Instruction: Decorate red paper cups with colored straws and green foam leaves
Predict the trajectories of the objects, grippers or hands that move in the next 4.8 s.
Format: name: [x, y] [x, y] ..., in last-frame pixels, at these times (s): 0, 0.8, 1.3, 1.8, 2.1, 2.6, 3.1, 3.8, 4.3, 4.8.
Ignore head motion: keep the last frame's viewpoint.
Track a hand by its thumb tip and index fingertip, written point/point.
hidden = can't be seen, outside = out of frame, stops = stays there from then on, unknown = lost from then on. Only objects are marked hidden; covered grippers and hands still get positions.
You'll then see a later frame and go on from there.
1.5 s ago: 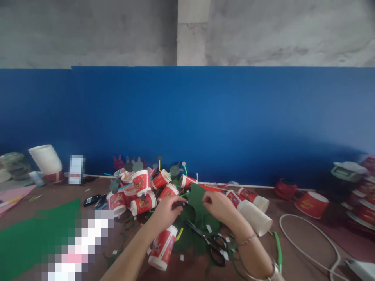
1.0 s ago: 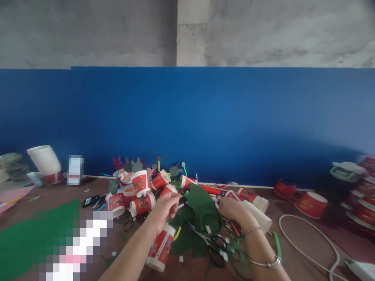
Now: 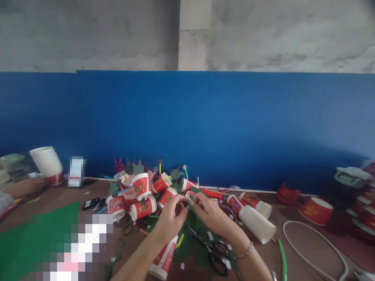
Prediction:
thin white tape roll: [192, 197] hidden hidden hidden hidden [229, 217] stops
small green foam circle: [184, 204] hidden hidden [177, 196] [181, 197] [184, 202] stops
left hand: [187, 208]/[190, 201] [185, 206]/[187, 209] [184, 205]/[187, 210] [171, 189]/[171, 196] [174, 194]/[179, 198] [182, 196]/[189, 202] [182, 211]/[169, 179] [180, 198]/[180, 204] [181, 199]/[183, 203] [183, 199]/[183, 204]
right hand: [194, 204]/[197, 208] [191, 205]/[190, 213] [190, 205]/[192, 215] [218, 205]/[216, 210] [201, 197]/[199, 201] [190, 199]/[191, 205] [186, 198]/[188, 198] [188, 200]/[197, 194] [187, 200]/[187, 206] [187, 200]/[187, 206]

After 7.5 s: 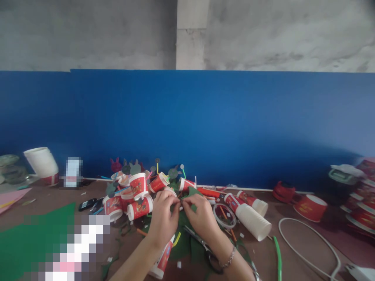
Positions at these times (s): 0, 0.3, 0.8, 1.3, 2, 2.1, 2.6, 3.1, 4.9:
red paper cup with yellow straw: [162, 261] [162, 261] [162, 261] [162, 261] [162, 261] [162, 261] [158, 253] [170, 231] [173, 228]
small green foam circle: [180, 201] [180, 202] [180, 200] [183, 201] [181, 200] [182, 200] [186, 203] [187, 206] [185, 203]
left hand: [177, 202]/[180, 207] [177, 202]/[180, 208] [176, 199]/[179, 204] [178, 205]/[183, 207] [181, 199]/[180, 206] [181, 201]/[181, 207] [162, 236]/[169, 229] [176, 216]/[177, 216] [178, 214]/[174, 217]
right hand: [185, 203]/[182, 207] [185, 204]/[182, 209] [192, 200]/[189, 206] [185, 196]/[186, 207] [183, 198]/[184, 207] [184, 199]/[185, 207] [190, 205]/[189, 207] [191, 205]/[192, 211] [187, 201]/[187, 206]

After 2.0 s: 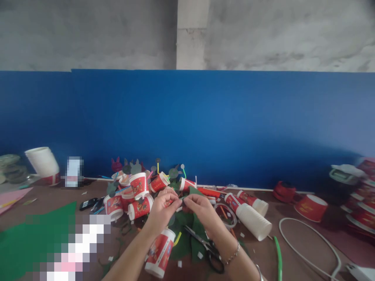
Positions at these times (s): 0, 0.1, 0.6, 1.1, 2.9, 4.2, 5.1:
red paper cup with yellow straw: [160, 253] [160, 253] [159, 252] [172, 230] [175, 228] stops
small green foam circle: [182, 200] [183, 200] [187, 203] [187, 206] [186, 203] stops
left hand: [182, 199]/[181, 206] [182, 200]/[181, 206] [162, 235]/[170, 229] [177, 216]/[178, 216] [178, 213]/[175, 216] [179, 212]/[176, 216] [178, 214]/[176, 219]
right hand: [183, 198]/[185, 207] [185, 199]/[186, 207] [190, 204]/[189, 207] [191, 205]/[192, 211] [188, 201]/[188, 206] [187, 200]/[188, 206] [186, 204]/[188, 206]

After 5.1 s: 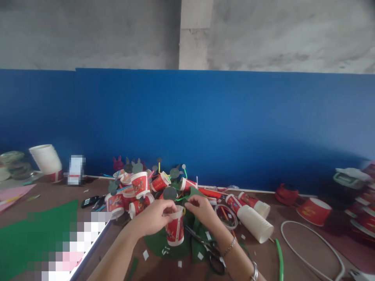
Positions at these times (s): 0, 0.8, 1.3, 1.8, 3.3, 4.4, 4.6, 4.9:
red paper cup with yellow straw: [175, 227] [172, 224] [171, 228] [153, 250] [154, 261] stops
thin white tape roll: [227, 217] [227, 217] [227, 217] [227, 217] [221, 213] [191, 195] stops
small green foam circle: [184, 203] [182, 204] hidden hidden [170, 239] stops
left hand: [179, 214]/[176, 219] [176, 217]/[176, 223] [173, 219]/[172, 225] [160, 234]/[162, 234] [180, 199]/[176, 201] [186, 203]/[190, 202] [184, 201]/[188, 201] [189, 209]/[194, 204]
right hand: [186, 204]/[188, 207] [184, 206]/[189, 214] [185, 207]/[186, 215] [183, 221]/[179, 222] [226, 221]/[222, 220] [194, 203]/[196, 207] stops

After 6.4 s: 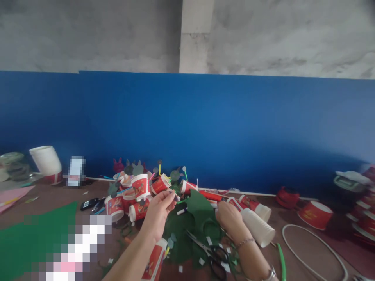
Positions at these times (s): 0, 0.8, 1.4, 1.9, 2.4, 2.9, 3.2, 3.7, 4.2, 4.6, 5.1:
small green foam circle: [177, 197] [181, 203] [180, 202] stops
left hand: [176, 193]/[174, 196] [182, 198]/[180, 202] [178, 197]/[176, 200] [179, 198]/[176, 201] [178, 198]/[176, 201] [181, 199]/[177, 202] [181, 199]/[177, 202] [186, 200]/[184, 208] [184, 200]/[182, 208] [179, 201]/[180, 208] [180, 203]/[182, 209]
right hand: [221, 212]/[217, 213] [186, 203]/[187, 209] [183, 203]/[183, 207] [184, 202]/[184, 207] [184, 202]/[185, 210] [183, 202]/[184, 210] [181, 203]/[181, 204] [184, 202]/[186, 209] [186, 200]/[185, 205] [186, 203]/[183, 208] [186, 203]/[182, 208]

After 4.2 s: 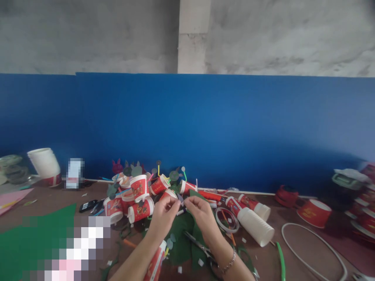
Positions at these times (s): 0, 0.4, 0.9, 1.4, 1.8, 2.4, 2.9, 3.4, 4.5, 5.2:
left hand: [182, 201]/[180, 208] [178, 202]/[179, 208] [179, 203]/[181, 209] [179, 203]/[180, 209] [179, 203]/[180, 208] [179, 202]/[179, 209] [178, 203]/[180, 208] [179, 204]/[181, 208] [175, 201]/[175, 207] [171, 216]/[170, 222]
right hand: [185, 200]/[184, 205] [185, 203]/[182, 208] [184, 204]/[180, 209] [184, 204]/[181, 209] [185, 204]/[181, 210] [185, 204]/[182, 210] [184, 204]/[181, 210] [185, 205]/[183, 213] [189, 216]/[188, 227] [190, 228]/[181, 220]

